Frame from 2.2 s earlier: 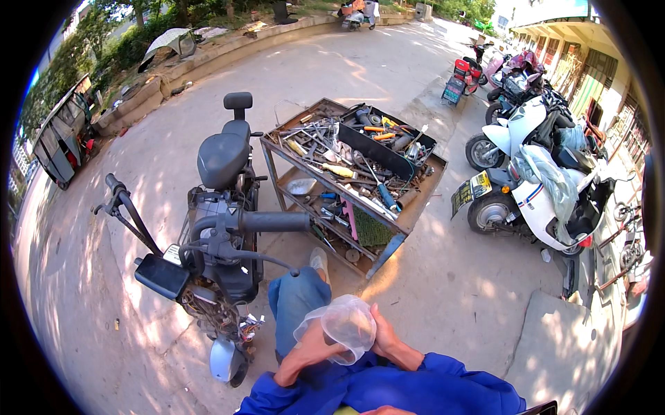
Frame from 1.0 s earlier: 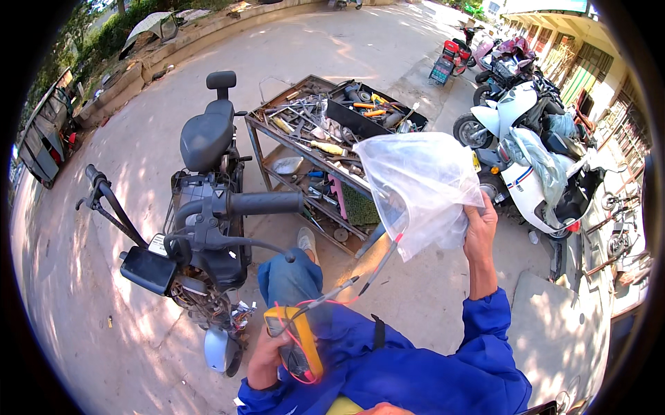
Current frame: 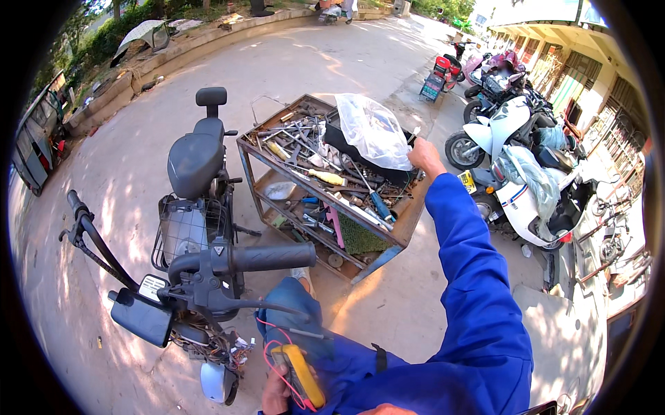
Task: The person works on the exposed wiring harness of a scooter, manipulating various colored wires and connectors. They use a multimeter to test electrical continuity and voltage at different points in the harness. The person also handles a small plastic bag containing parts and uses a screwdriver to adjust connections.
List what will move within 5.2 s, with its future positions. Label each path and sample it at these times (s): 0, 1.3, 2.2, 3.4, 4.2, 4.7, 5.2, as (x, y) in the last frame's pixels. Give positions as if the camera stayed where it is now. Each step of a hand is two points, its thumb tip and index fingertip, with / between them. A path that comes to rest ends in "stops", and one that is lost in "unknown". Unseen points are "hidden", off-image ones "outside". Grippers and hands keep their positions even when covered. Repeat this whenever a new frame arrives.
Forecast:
clear plastic bag: (372, 130) (346, 108) (371, 83) (352, 120) stops
yellow multimeter: (298, 377) (300, 374) (298, 375) (317, 364) (354, 332) (363, 351) (368, 337)
pair of red and black test probes: (301, 326) hidden hidden (288, 327) (305, 328) (315, 328) hidden
yellow and black hand tool: hidden (391, 103) (406, 84) hidden hidden hidden hidden
left hand: (281, 368)/(303, 355) (281, 362)/(307, 352) (280, 364)/(305, 354) (283, 354)/(278, 332) (348, 348)/(327, 327) (304, 314)/(308, 313) (337, 316)/(331, 290)
right hand: (411, 149)/(414, 144) (392, 114)/(392, 96) (399, 97)/(409, 75) (328, 355)/(316, 341) (379, 303)/(351, 308) (358, 356)/(351, 339) (364, 345)/(356, 324)

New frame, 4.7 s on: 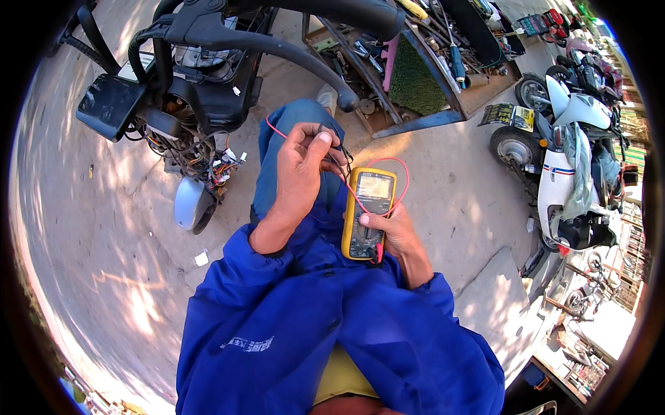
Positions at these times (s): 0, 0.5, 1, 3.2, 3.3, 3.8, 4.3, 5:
yellow multimeter: (369, 215) (384, 200) (385, 202) hidden (636, 158) (506, 100) (445, 117) (417, 127)
left hand: (326, 134)/(330, 136) (365, 154)/(372, 117) (401, 176)/(398, 160) (425, 186)/(428, 158) (449, 187)/(448, 145) (435, 176)/(431, 156) (416, 161)/(412, 149) (403, 150)/(409, 137)
right hand: (362, 218)/(362, 193) (376, 208)/(377, 177) (379, 221)/(387, 177) unknown

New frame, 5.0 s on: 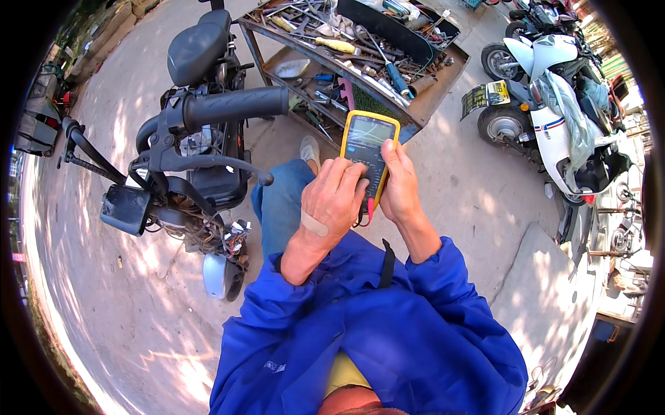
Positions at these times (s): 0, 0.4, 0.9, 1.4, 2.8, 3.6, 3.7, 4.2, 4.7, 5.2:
yellow multimeter: (368, 158) (365, 161) (367, 163) (367, 132) (406, 67) (409, 66) (406, 65) (378, 36) (371, 37) (370, 41)
pair of red and black test probes: hidden hidden hidden hidden (369, 215) (381, 216) (381, 215) (364, 189) (366, 187) (377, 195)
left hand: (363, 182)/(362, 170) (356, 185)/(364, 173) (359, 188)/(354, 167) (365, 176)/(363, 160) (375, 217)/(379, 214) (388, 215)/(393, 211) (385, 213)/(390, 209) (367, 188)/(372, 181) (368, 184)/(375, 178) (378, 191)/(384, 183)
right hand: (393, 139)/(372, 134) (387, 140)/(367, 137) (390, 141)/(368, 138) (384, 117)/(381, 103) (417, 69)/(425, 66) (409, 80)/(426, 74) (405, 77)/(417, 71) (381, 46)/(394, 41) (397, 88)/(411, 76) (376, 52)/(392, 45)

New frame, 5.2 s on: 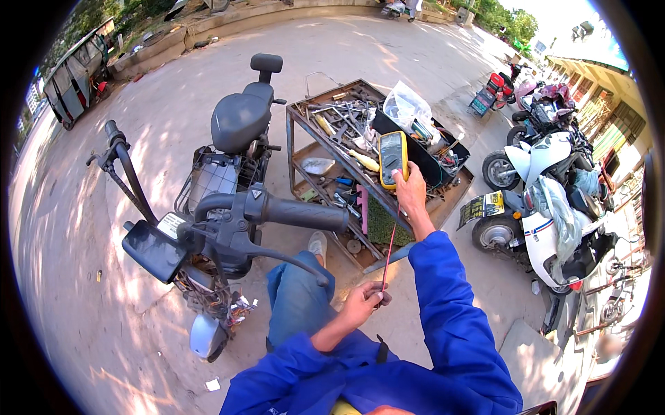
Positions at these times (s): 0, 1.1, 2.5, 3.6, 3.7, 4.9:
yellow multimeter: (393, 160) (440, 185) (438, 194) stops
pair of red and black test probes: (378, 297) hidden (354, 337) (357, 331) (355, 330) (297, 304)
white wire connector: hidden hidden hidden (241, 310) (241, 310) (257, 308)
left hand: (380, 294)/(386, 287) (378, 310)/(383, 304) (369, 339)/(365, 337) (349, 355)/(344, 337) (346, 357)/(341, 341) (261, 307)/(266, 301)
right hand: (397, 172)/(409, 164) (420, 203)/(458, 188) (485, 282)/(477, 276) (385, 306)/(370, 311) (378, 309)/(364, 314) (295, 297)/(288, 292)

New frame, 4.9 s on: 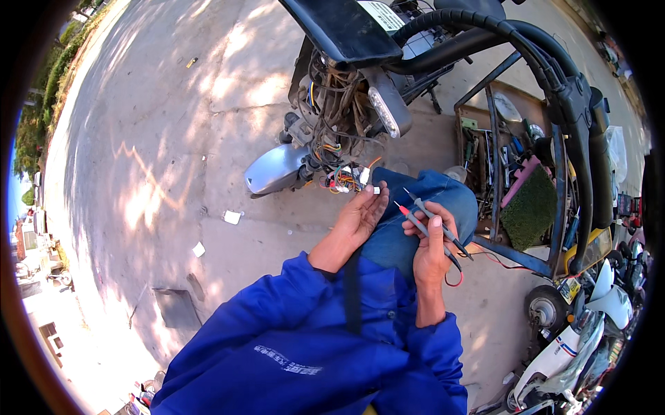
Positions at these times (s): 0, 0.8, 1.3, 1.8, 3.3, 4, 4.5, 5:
pair of red and black test probes: (429, 225) (419, 221) (417, 224) (410, 231) (407, 227) (404, 226) stops
white wire connector: (376, 190) (360, 207) (359, 208) (359, 203) (358, 208) (357, 207) (357, 201) (354, 209)
left hand: (370, 189)/(378, 186) (369, 210)/(365, 198) (369, 210)/(355, 200) (361, 205)/(361, 193) (366, 211)/(353, 199) (366, 213)/(358, 200) (361, 206)/(361, 194) (360, 212)/(353, 201)
right hand: (439, 217)/(429, 204) (425, 210)/(416, 199) (425, 214)/(421, 206) (412, 220)/(411, 214) (404, 221)/(407, 207) (397, 221)/(403, 207) (404, 218)/(404, 204) (396, 214)/(399, 201)

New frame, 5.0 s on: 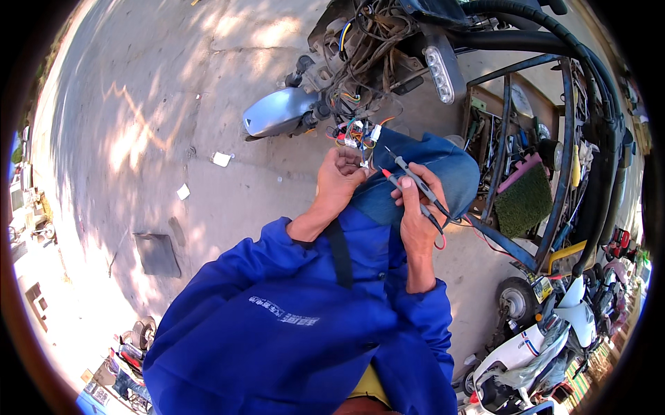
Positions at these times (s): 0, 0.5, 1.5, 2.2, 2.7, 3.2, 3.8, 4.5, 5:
pair of red and black test probes: (412, 188) (394, 165) (385, 163) (385, 166) (386, 162) (391, 168) (397, 165) (396, 170) (399, 171)
right hand: (407, 178)/(412, 165) (381, 155)/(383, 145) (368, 155)/(368, 144) (368, 158)/(368, 146) (368, 155)/(367, 148) (374, 159)/(373, 149) (391, 159)/(387, 146) (384, 162)/(381, 151) (389, 162)/(386, 154)

